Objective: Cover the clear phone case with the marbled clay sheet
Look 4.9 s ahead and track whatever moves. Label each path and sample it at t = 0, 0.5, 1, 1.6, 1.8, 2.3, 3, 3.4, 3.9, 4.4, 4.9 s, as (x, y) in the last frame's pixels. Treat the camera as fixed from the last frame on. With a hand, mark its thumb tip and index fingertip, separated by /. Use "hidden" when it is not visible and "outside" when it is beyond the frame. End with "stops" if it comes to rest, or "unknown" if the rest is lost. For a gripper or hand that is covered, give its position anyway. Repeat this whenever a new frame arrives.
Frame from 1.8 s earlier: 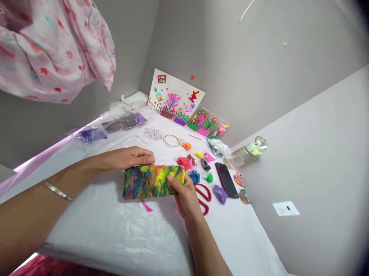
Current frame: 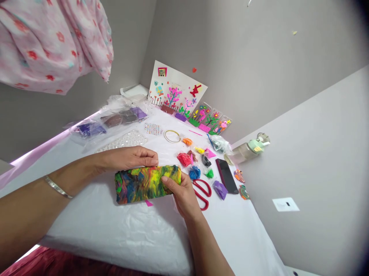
phone case covered in marbled clay: (148, 184) (149, 183) (149, 183) (149, 184) (149, 185) (151, 183) (156, 176) (151, 181) (150, 182) (148, 185) (142, 191)
left hand: (161, 164)/(149, 171) (163, 164)/(153, 172) (163, 166)/(157, 172) (166, 165)/(171, 164) (165, 164)/(171, 165) (164, 164)/(171, 164) (162, 152)/(164, 160) (167, 163)/(161, 168) (167, 164)/(161, 170) (168, 169)/(164, 171) (168, 171)/(163, 175)
right hand: (162, 176)/(161, 176) (163, 175)/(163, 177) (161, 174)/(162, 176) (162, 174)/(162, 173) (162, 173)/(162, 173) (165, 172)/(164, 170) (168, 169)/(167, 168) (162, 173)/(162, 175) (161, 174)/(162, 176) (159, 176)/(160, 181) (155, 180)/(157, 185)

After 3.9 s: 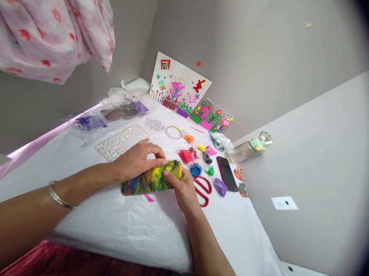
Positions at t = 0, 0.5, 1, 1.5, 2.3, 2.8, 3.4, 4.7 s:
phone case covered in marbled clay: (152, 179) (149, 181) (144, 188) (147, 180) (161, 162) (184, 157) (218, 121) (218, 142)
left hand: (169, 160)/(163, 166) (170, 166)/(166, 167) (171, 168)/(165, 172) (166, 154)/(168, 164) (161, 148)/(159, 152) (182, 148)/(180, 148) (240, 95)/(228, 95) (220, 116)/(233, 120)
right hand: (163, 171)/(163, 172) (161, 173)/(162, 177) (157, 176)/(159, 181) (161, 173)/(160, 172) (175, 163)/(170, 161) (187, 170)/(197, 139) (233, 110)/(234, 88) (238, 136)/(234, 127)

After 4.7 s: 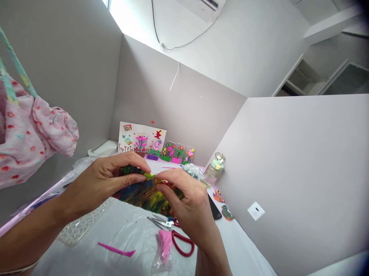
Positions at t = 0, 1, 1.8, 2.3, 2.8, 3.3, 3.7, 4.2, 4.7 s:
phone case covered in marbled clay: (145, 192) (148, 197) (150, 202) (151, 203) (152, 202) (153, 196) (151, 193) (150, 184) (150, 187)
left hand: (145, 175)/(151, 177) (150, 182)/(157, 181) (153, 183)/(160, 186) (152, 182)/(159, 189) (151, 183)/(158, 189) (152, 180)/(156, 183) (153, 182)/(156, 170) (152, 176)/(149, 180) (153, 181)/(150, 182)
right hand: (159, 184)/(152, 180) (154, 189)/(152, 184) (155, 189)/(155, 174) (156, 191)/(154, 172) (155, 192)/(154, 173) (157, 188)/(155, 171) (158, 185)/(155, 168) (157, 183)/(153, 167) (155, 184)/(150, 168)

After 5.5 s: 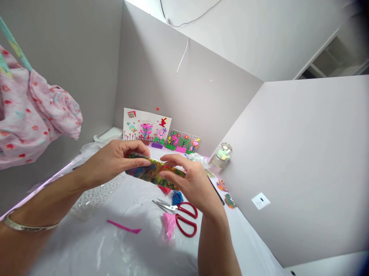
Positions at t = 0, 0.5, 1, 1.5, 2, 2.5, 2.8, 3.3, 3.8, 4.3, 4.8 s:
phone case covered in marbled clay: (155, 172) (155, 183) (157, 182) (155, 182) (156, 183) (156, 182) (157, 184) (157, 187) (155, 188) stops
left hand: (152, 160)/(148, 162) (158, 172)/(157, 172) (157, 171)/(156, 174) (156, 170)/(152, 175) (152, 170)/(150, 175) (155, 171)/(153, 171) (158, 174)/(154, 175) (155, 175)/(152, 176) (153, 177)/(156, 167) stops
right hand: (160, 171)/(158, 163) (159, 169)/(156, 174) (158, 171)/(156, 174) (158, 171)/(157, 174) (157, 171)/(156, 175) (159, 169)/(157, 174) (159, 164)/(158, 177) (152, 168)/(158, 177) (151, 172)/(156, 180) (152, 172)/(155, 178) (152, 171)/(158, 179)

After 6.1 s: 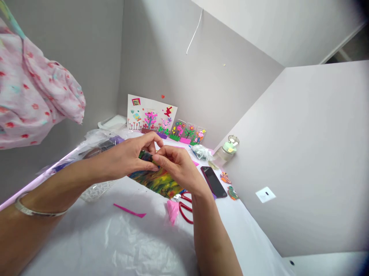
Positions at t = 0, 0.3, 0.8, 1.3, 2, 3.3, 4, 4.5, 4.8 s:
phone case covered in marbled clay: (157, 177) (157, 175) (156, 164) (159, 174) (158, 178) (158, 175) (157, 172) stops
left hand: (159, 165)/(161, 151) (158, 165)/(162, 151) (157, 156)/(155, 153) (157, 163)/(154, 163) (159, 163)/(151, 165) (159, 158)/(154, 159) (156, 161)/(154, 161) (158, 163)/(154, 162) (160, 163)/(154, 164)

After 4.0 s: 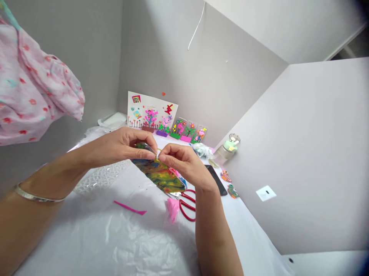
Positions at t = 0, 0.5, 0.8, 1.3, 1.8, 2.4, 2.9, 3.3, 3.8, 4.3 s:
phone case covered in marbled clay: (158, 169) (158, 169) (158, 170) (158, 170) (158, 168) (157, 168) (157, 169) (150, 172) stops
left hand: (156, 159)/(155, 158) (159, 161)/(155, 159) (160, 161)/(155, 161) (160, 158)/(154, 157) (160, 156)/(154, 156) (156, 161)/(155, 157) (154, 162)/(154, 161) (156, 165)/(151, 168) (156, 166)/(151, 171) (159, 162)/(157, 168)
right hand: (158, 156)/(162, 163) (159, 156)/(161, 164) (158, 156)/(162, 164) (160, 157)/(161, 163) (164, 153)/(165, 163) (160, 159)/(162, 165) (160, 160)/(162, 166) (154, 165)/(160, 169) (160, 163)/(162, 170) (162, 158)/(162, 169)

